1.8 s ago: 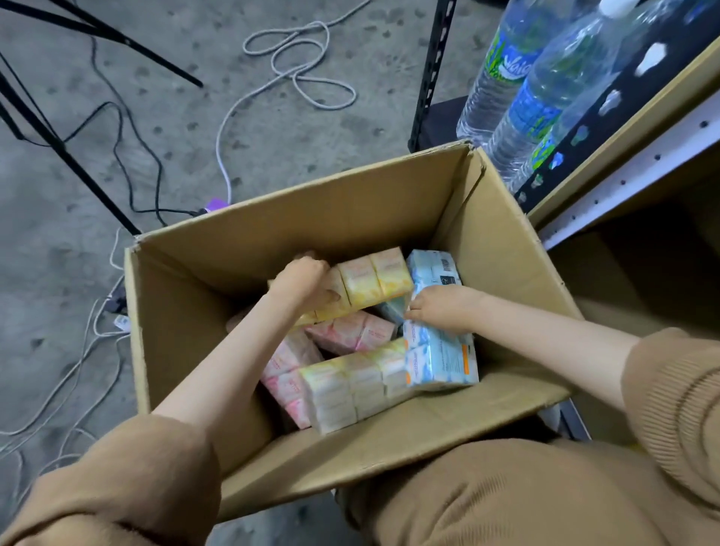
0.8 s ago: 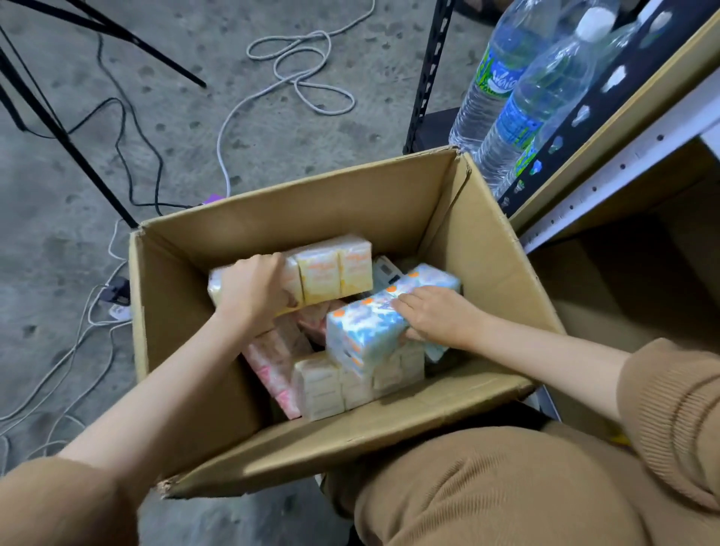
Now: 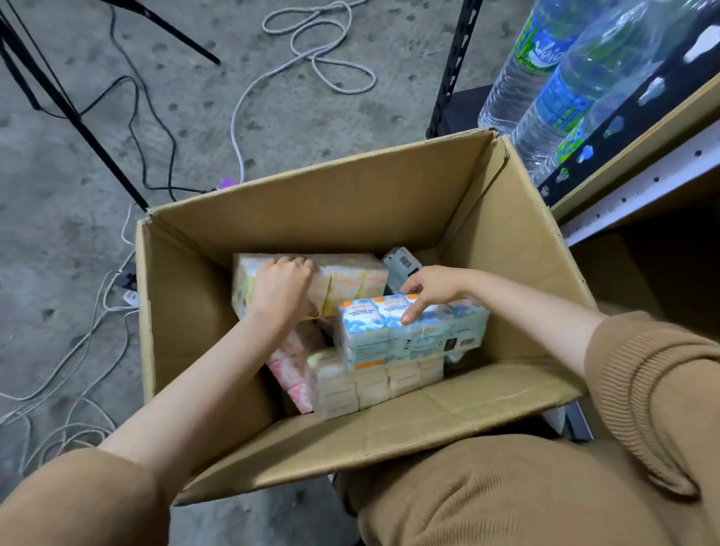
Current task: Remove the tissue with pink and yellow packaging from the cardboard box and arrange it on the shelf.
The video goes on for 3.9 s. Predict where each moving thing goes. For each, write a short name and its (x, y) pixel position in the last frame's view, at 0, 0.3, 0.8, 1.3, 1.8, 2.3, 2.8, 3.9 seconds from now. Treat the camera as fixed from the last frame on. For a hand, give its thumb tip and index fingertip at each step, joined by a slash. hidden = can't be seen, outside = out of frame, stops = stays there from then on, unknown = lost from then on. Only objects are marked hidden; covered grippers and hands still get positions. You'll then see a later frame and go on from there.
yellow tissue multipack: (312, 286) (320, 294) (324, 292) (287, 310) (300, 300) outside hidden outside
blue tissue multipack: (412, 329) (426, 341) (426, 349) (442, 317) (587, 278) hidden hidden hidden
left hand: (313, 308)/(306, 265) (333, 304)/(318, 269) (346, 302)/(316, 272) (310, 306)/(284, 282) (293, 317)/(305, 266) outside unknown
right hand: (397, 322)/(412, 310) (413, 339)/(419, 327) (409, 350)/(411, 340) (419, 316)/(430, 312) (537, 261)/(552, 256) unknown

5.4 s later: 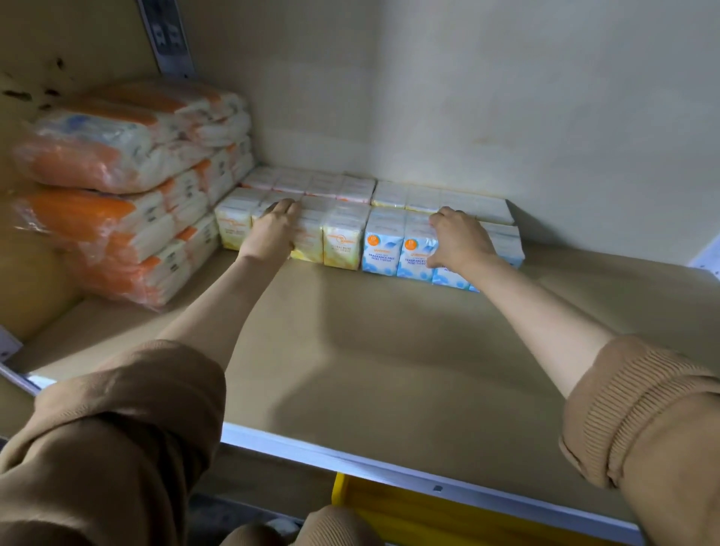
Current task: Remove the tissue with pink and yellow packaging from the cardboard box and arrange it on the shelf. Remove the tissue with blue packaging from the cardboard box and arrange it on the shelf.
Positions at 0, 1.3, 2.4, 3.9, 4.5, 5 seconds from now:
left hand: (284, 244)/(294, 201) outside outside outside outside outside
right hand: (433, 260)/(435, 224) outside outside outside outside outside

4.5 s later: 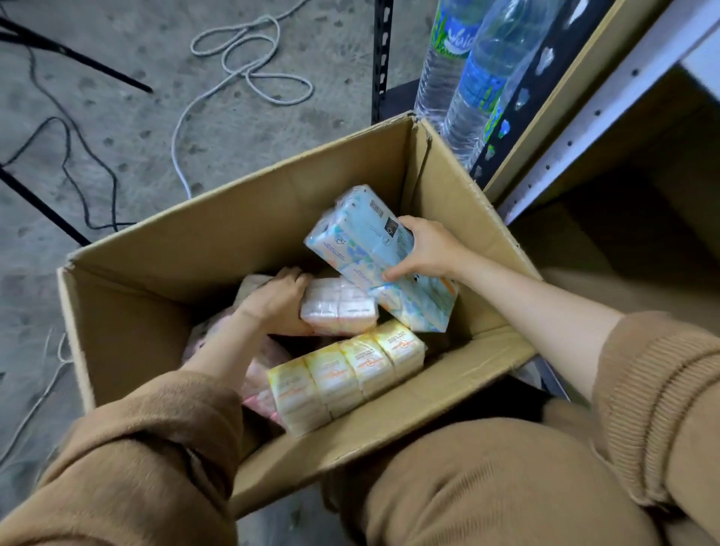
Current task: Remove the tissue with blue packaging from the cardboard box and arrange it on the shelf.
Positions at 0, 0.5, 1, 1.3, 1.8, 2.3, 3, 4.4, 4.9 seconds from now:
pink tissue multipack: (309, 304) (314, 311) (285, 316) (274, 305) (370, 187) outside outside outside outside
blue tissue multipack: (382, 259) (404, 261) (425, 258) (513, 311) hidden hidden hidden hidden hidden
left hand: (323, 328)/(309, 278) (322, 349)/(312, 279) (286, 348)/(287, 283) (274, 352)/(277, 269) (401, 295)/(414, 138) unknown
right hand: (381, 280)/(382, 233) (397, 273)/(399, 226) (408, 259)/(406, 216) (463, 279)/(481, 241) unknown

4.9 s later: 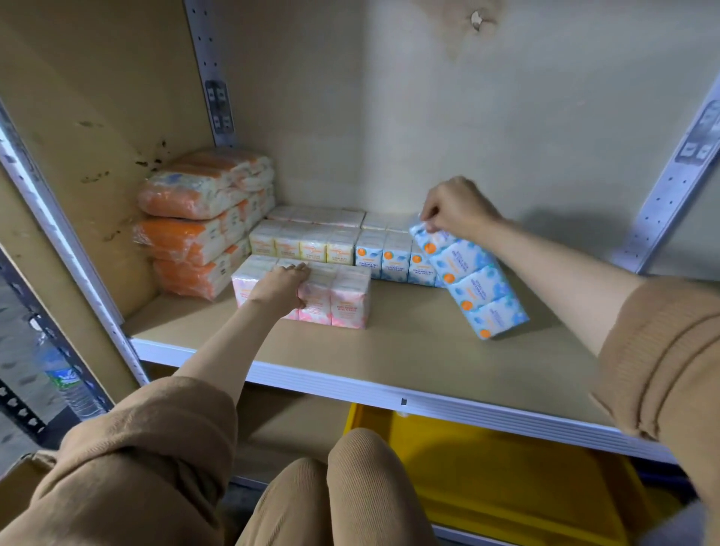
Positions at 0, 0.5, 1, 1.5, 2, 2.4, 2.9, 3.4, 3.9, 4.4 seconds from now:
pink tissue multipack: (303, 290) (300, 290) (298, 289) (300, 291) (299, 279) (293, 274) (297, 272) (298, 261) (298, 261) hidden
blue tissue multipack: (469, 279) (477, 263) (472, 303) (475, 302) (429, 285) (413, 279) (411, 277) (406, 289) hidden hidden
left hand: (302, 301)/(306, 261) (303, 300)/(307, 260) (304, 300)/(306, 259) (295, 300)/(297, 263) (288, 281)/(290, 261) (282, 274)/(286, 255) (282, 270)/(285, 252) (203, 362)/(201, 339) outside outside
right hand: (430, 225)/(424, 216) (523, 227)/(535, 217) (512, 301)/(542, 282) (451, 300)/(451, 280) (408, 288)/(404, 269) (399, 280)/(393, 265) (375, 276)/(383, 262) (227, 359)/(225, 344) (65, 540)/(63, 527) outside

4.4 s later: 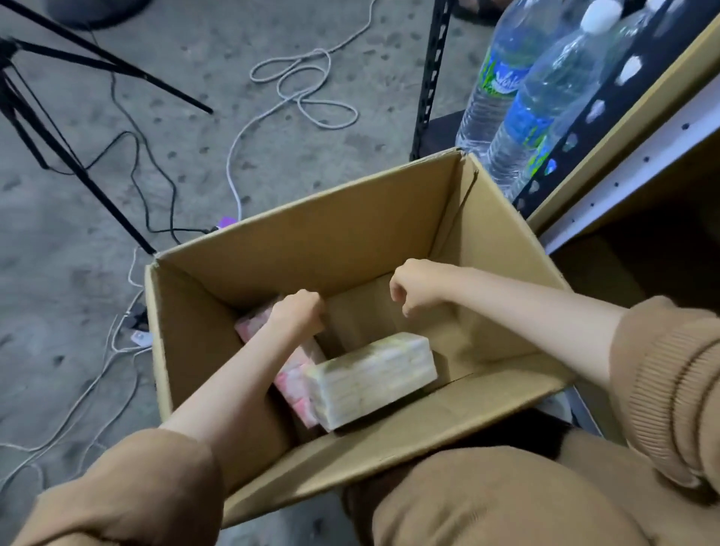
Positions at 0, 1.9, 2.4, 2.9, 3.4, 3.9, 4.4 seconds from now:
pink tissue multipack: (288, 366) hidden hidden (290, 383) (296, 369) (338, 347) (333, 343)
yellow tissue multipack: (372, 378) (400, 313) (396, 341) (390, 346) (398, 313) (413, 308) (414, 304)
right hand: (403, 311)/(395, 299) (407, 314)/(419, 299) (396, 349)/(412, 339) (392, 351)/(408, 332) (398, 332)/(416, 310) (412, 338)/(427, 294) (407, 327)/(421, 282)

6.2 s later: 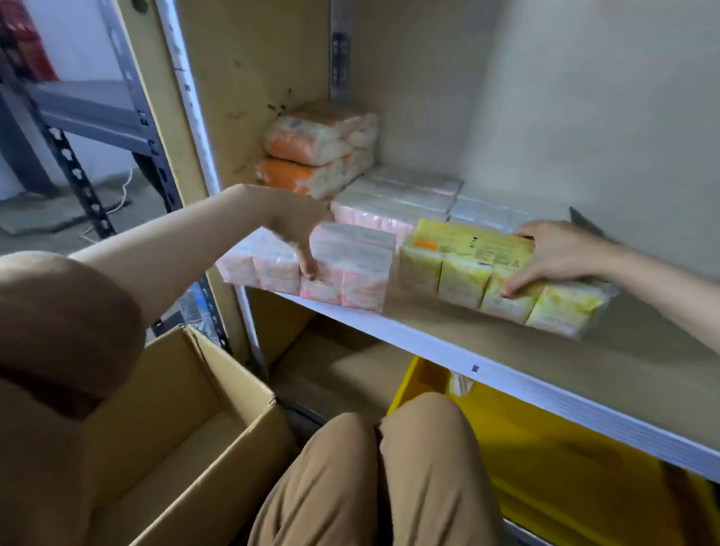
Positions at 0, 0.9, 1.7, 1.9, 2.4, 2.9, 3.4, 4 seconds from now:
pink tissue multipack: (308, 262) (376, 255) (373, 248) stops
yellow tissue multipack: (504, 277) (523, 296) (526, 289) (526, 288) (538, 247) (568, 259) (531, 300) (537, 300)
left hand: (314, 276)/(327, 236) (378, 256)/(388, 227) (376, 254)/(375, 236) (377, 252)/(379, 228) (377, 253)/(383, 225) (373, 257)/(380, 227) (374, 256)/(380, 226) (371, 265)/(380, 224)
right hand: (495, 294)/(505, 247) (506, 278)/(503, 250) (433, 275)/(427, 278) (434, 273)/(431, 274) (552, 162)/(543, 161) (678, 216)/(667, 211) (629, 305)/(637, 330) (495, 301)/(509, 267)

